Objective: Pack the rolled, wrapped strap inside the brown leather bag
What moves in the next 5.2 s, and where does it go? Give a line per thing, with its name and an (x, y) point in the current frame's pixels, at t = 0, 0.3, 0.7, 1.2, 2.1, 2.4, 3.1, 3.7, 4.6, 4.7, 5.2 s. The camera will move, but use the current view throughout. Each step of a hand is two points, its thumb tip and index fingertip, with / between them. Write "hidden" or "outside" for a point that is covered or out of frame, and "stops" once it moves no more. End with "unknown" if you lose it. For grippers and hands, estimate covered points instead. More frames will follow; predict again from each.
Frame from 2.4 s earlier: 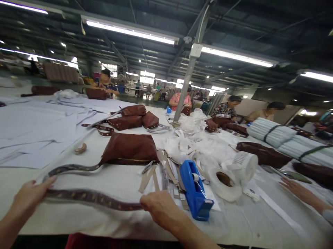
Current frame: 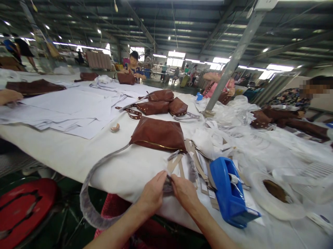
plastic-wrapped studded strap: (93, 216) (92, 215) (94, 215) (96, 215) (88, 208) (90, 206) (96, 210) (91, 196) (99, 200) (97, 199) (97, 191)
left hand: (159, 190)/(168, 175) (162, 187)/(170, 182) (165, 182)/(168, 185) (168, 186)/(173, 180) (161, 190)/(163, 160) (164, 188)/(166, 161) (164, 189)/(170, 171) (161, 188)/(173, 168) (165, 188)/(168, 178) (162, 190)/(169, 177) (158, 187)/(162, 186)
right hand: (174, 181)/(172, 182) (173, 181)/(171, 179) (174, 179)/(172, 180) (174, 178)/(172, 178) (170, 184)/(166, 185) (166, 185)/(164, 188) (168, 182)/(168, 180) (171, 182)/(167, 174) (169, 182)/(167, 183) stops

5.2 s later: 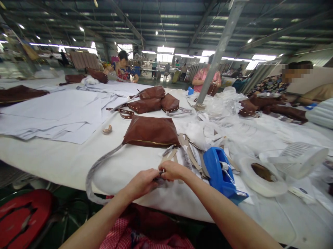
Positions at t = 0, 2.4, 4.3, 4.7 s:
plastic-wrapped studded strap: (92, 196) (103, 170) hidden (160, 170)
left hand: (155, 184)/(158, 182) (156, 178)/(159, 175) unknown
right hand: (166, 176)/(162, 180) (163, 173)/(160, 173) unknown

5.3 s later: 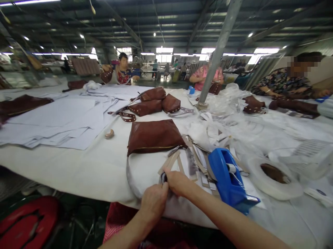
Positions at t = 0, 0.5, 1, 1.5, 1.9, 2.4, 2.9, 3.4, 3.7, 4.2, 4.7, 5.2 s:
plastic-wrapped studded strap: (163, 178) (165, 178) (162, 179) (162, 179) (161, 178) (161, 179) (157, 176) (163, 176) (162, 176) (157, 167) stops
left hand: (162, 192)/(164, 191) (167, 193)/(168, 191) (165, 193)/(164, 189) (162, 189)/(162, 187) (161, 192)/(160, 187) (157, 190)/(158, 188) (157, 185)/(159, 179) (157, 184)/(162, 188) (155, 184)/(162, 186) (158, 175)/(157, 176) stops
right hand: (169, 181)/(164, 173) (170, 179)/(166, 176) (167, 179)/(165, 174) (166, 177)/(164, 174) (166, 176)/(163, 176) (163, 177)/(161, 176) (163, 176)/(161, 174) (195, 162)/(187, 161) (188, 165)/(188, 167) (178, 185)/(174, 187) (165, 191)/(168, 194) (164, 194)/(158, 186)

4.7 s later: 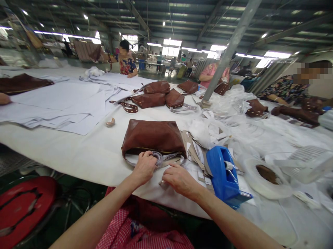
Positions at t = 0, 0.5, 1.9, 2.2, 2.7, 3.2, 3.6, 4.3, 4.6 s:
plastic-wrapped studded strap: (157, 158) (157, 159) (162, 159) (162, 160) (162, 160) (162, 158) (162, 159) (163, 159) (166, 160)
beige paper strip: (183, 154) (183, 154) (183, 154) (183, 154) (183, 154) (190, 175) (196, 181) (228, 208) (234, 239)
left hand: (157, 166)/(156, 166) (156, 165)/(156, 166) (162, 164)/(162, 168) (164, 171)/(163, 169) (161, 169)/(161, 169) (161, 168)/(161, 168) (162, 168)/(162, 167) (159, 167)/(162, 168) (163, 162)/(159, 165)
right hand: (163, 181)/(165, 183) (161, 183)/(156, 175) (165, 169)/(165, 166) (166, 169)/(165, 164) (193, 168)/(192, 172) (185, 179)/(184, 177) (193, 195)/(191, 195) (192, 179)/(190, 185) (182, 192)/(182, 197)

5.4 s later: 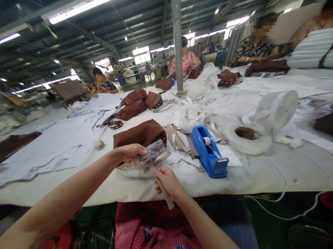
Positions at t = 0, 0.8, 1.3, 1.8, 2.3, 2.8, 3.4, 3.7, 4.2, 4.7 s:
plastic-wrapped studded strap: (148, 154) (150, 157) (153, 161) (150, 165) (148, 166) stops
beige paper strip: (161, 187) (156, 180) (153, 177) (150, 173) (148, 171) (148, 169) (147, 171) stops
left hand: (149, 154)/(149, 156) (149, 159)/(149, 161) (150, 165)/(150, 168) (148, 169)/(148, 172) (148, 172)/(149, 164) (148, 173)/(148, 168) (148, 172)/(149, 172) (147, 173)/(146, 169) (145, 172)/(147, 168) (145, 174)/(147, 169)

